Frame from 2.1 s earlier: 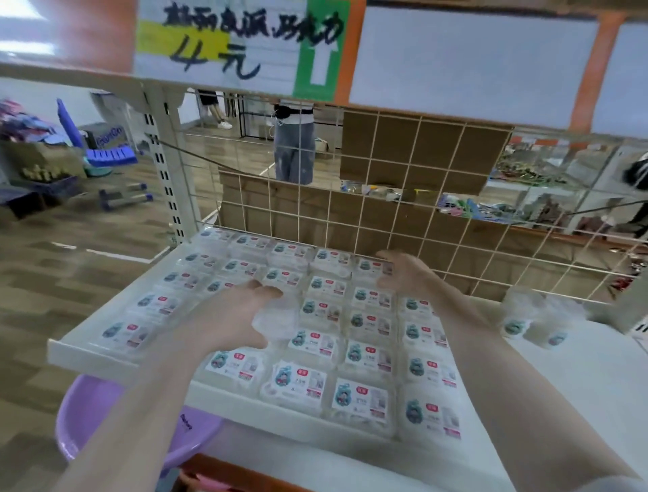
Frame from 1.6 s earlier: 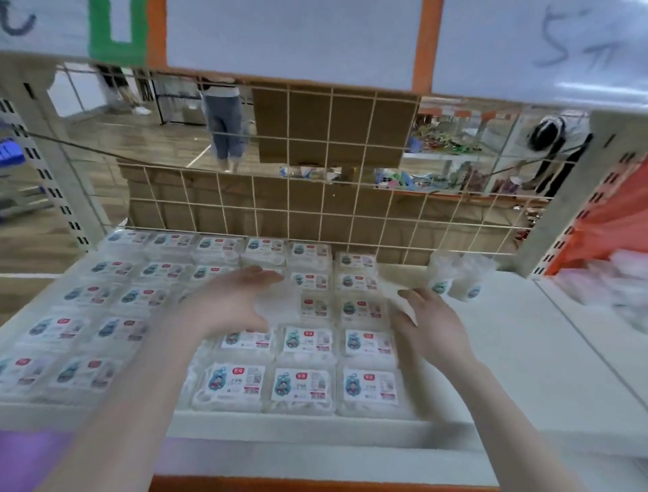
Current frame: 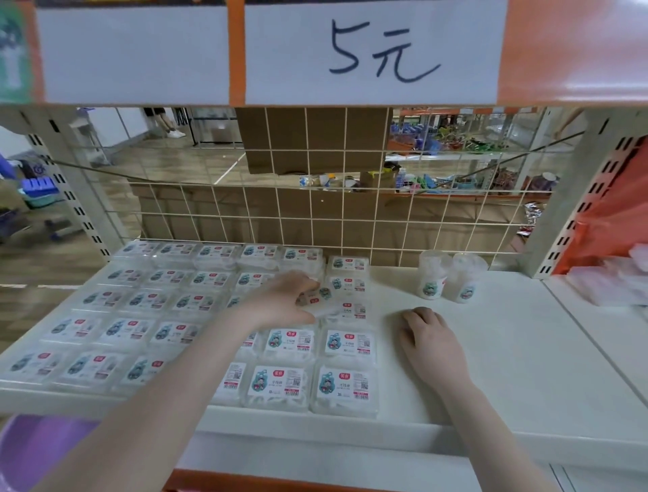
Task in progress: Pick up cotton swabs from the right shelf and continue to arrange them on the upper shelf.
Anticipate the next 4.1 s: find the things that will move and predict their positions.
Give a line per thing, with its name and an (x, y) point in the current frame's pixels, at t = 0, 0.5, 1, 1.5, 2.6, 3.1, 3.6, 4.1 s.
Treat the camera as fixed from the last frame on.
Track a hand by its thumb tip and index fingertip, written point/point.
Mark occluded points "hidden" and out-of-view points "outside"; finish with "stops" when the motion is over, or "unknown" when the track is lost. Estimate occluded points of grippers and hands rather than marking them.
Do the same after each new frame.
clear rectangular cotton swab box: (322, 299) (319, 308) (321, 312) (322, 304) (314, 327) (310, 326) (350, 271) (350, 258)
left hand: (313, 315)/(320, 282) (301, 322)/(332, 278) (315, 329)/(336, 288) (334, 320)/(309, 307) (320, 351)/(337, 296) (299, 332)/(339, 304) (352, 289)/(353, 265) (352, 269)/(348, 248)

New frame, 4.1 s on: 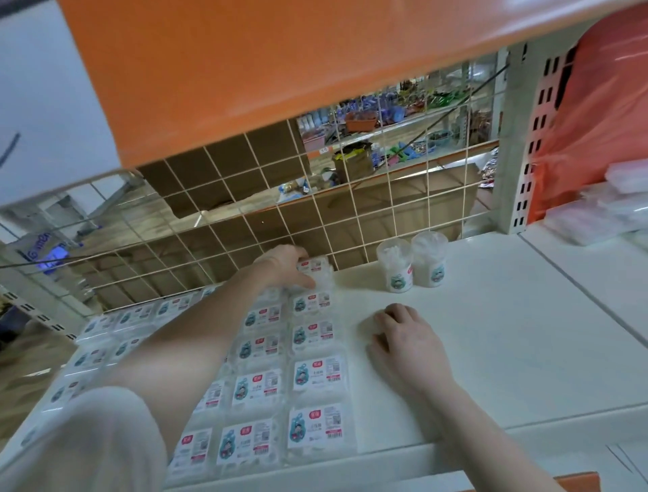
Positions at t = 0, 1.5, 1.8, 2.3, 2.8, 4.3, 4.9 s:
left hand: (315, 283)/(307, 261) (306, 284)/(305, 257) (304, 284)/(305, 258) (356, 317)/(343, 276) outside/(615, 254) outside outside
right hand: (372, 334)/(374, 320) (379, 344)/(385, 338) (387, 330)/(387, 316) (553, 377)/(561, 354) outside outside outside

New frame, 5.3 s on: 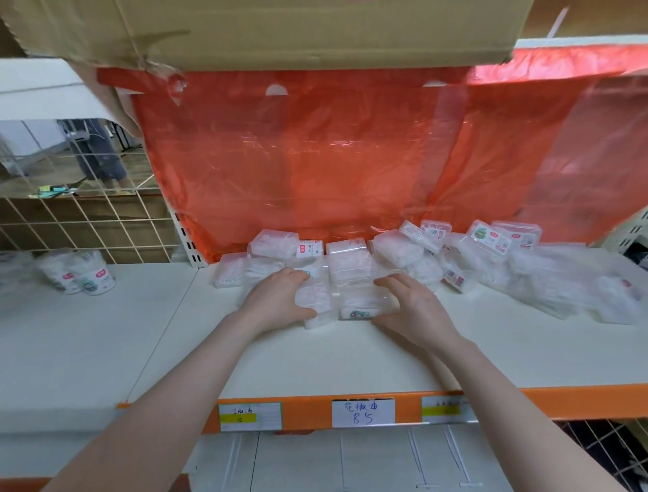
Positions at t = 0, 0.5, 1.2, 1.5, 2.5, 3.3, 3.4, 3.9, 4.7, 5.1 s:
clear rectangular cotton swab box: (265, 294) (280, 314) (73, 357) outside (21, 303) (5, 308) (5, 308) outside outside outside
clear round cotton swab jar: (364, 302) (368, 304) (175, 329) (76, 349) (114, 261) (116, 271) stops
left hand: (316, 307)/(310, 267) (289, 330)/(276, 287) (45, 393)/(36, 329) outside outside outside outside outside outside outside
right hand: (376, 317)/(377, 281) (372, 309)/(368, 273) (170, 334)/(178, 285) (66, 352)/(88, 300) (103, 265)/(118, 236) (106, 279)/(117, 250) (106, 279)/(115, 249) (77, 261)/(84, 235) outside outside

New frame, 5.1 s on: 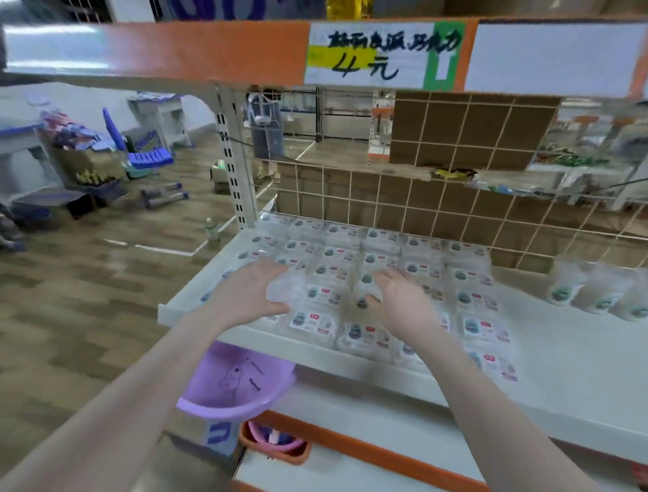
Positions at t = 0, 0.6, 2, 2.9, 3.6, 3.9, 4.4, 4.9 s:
clear rectangular cotton swab box: (288, 289) (253, 259) (247, 242) (254, 246) (266, 244) (273, 239) (268, 239) (269, 235)
left hand: (291, 305)/(288, 258) (251, 270)/(251, 237) (250, 237)/(257, 238) (252, 247)/(256, 228) (262, 252)/(270, 224) (271, 246)/(280, 218) (267, 240)/(278, 222) (264, 240)/(271, 226)
right hand: (365, 290)/(371, 271) (304, 258)/(314, 244) (296, 260)/(307, 249) stops

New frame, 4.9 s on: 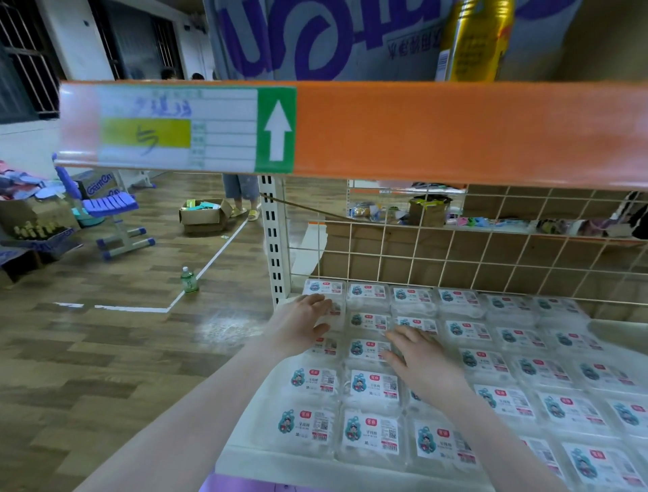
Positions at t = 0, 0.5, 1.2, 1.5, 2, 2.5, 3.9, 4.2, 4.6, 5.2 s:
left hand: (329, 320)/(331, 299) (342, 354)/(341, 330) outside outside outside outside outside outside outside outside
right hand: (379, 345)/(381, 323) (477, 395)/(494, 376) outside outside outside outside outside outside outside outside

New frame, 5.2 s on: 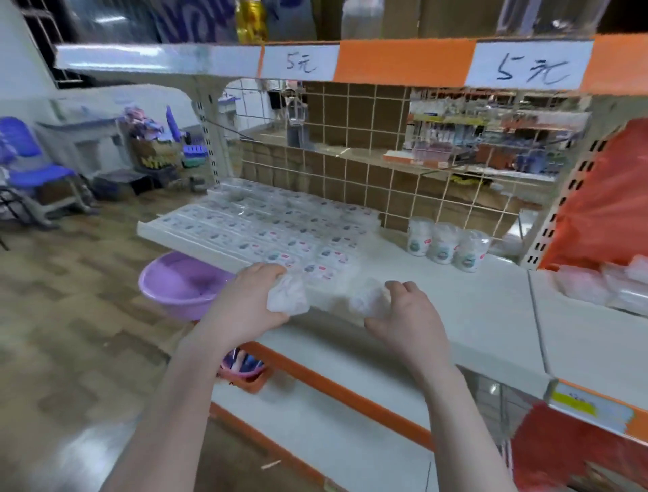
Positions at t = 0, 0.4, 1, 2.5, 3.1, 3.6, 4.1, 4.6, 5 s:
clear rectangular cotton swab box: (288, 293) (218, 267) (196, 227) (202, 216) (207, 217) (204, 217) (203, 216) (225, 216) (251, 228)
clear rectangular cotton swab box: (371, 299) (293, 264) (244, 218) (236, 196) (251, 214) (242, 193) stops
left hand: (292, 309)/(288, 260) (215, 277)/(211, 239) (187, 232)/(188, 206) (189, 214)/(201, 196) (195, 216)/(207, 196) (194, 216)/(205, 197) (192, 215)/(204, 196) (211, 216)/(226, 197) (235, 225)/(250, 209)
right hand: (367, 308)/(384, 283) (292, 273)/(307, 248) (244, 223)/(255, 218) (232, 200)/(247, 180) (250, 222)/(269, 204) (240, 202)/(259, 186) (241, 203)/(253, 188) (276, 217)/(291, 211) (289, 227)/(304, 223)

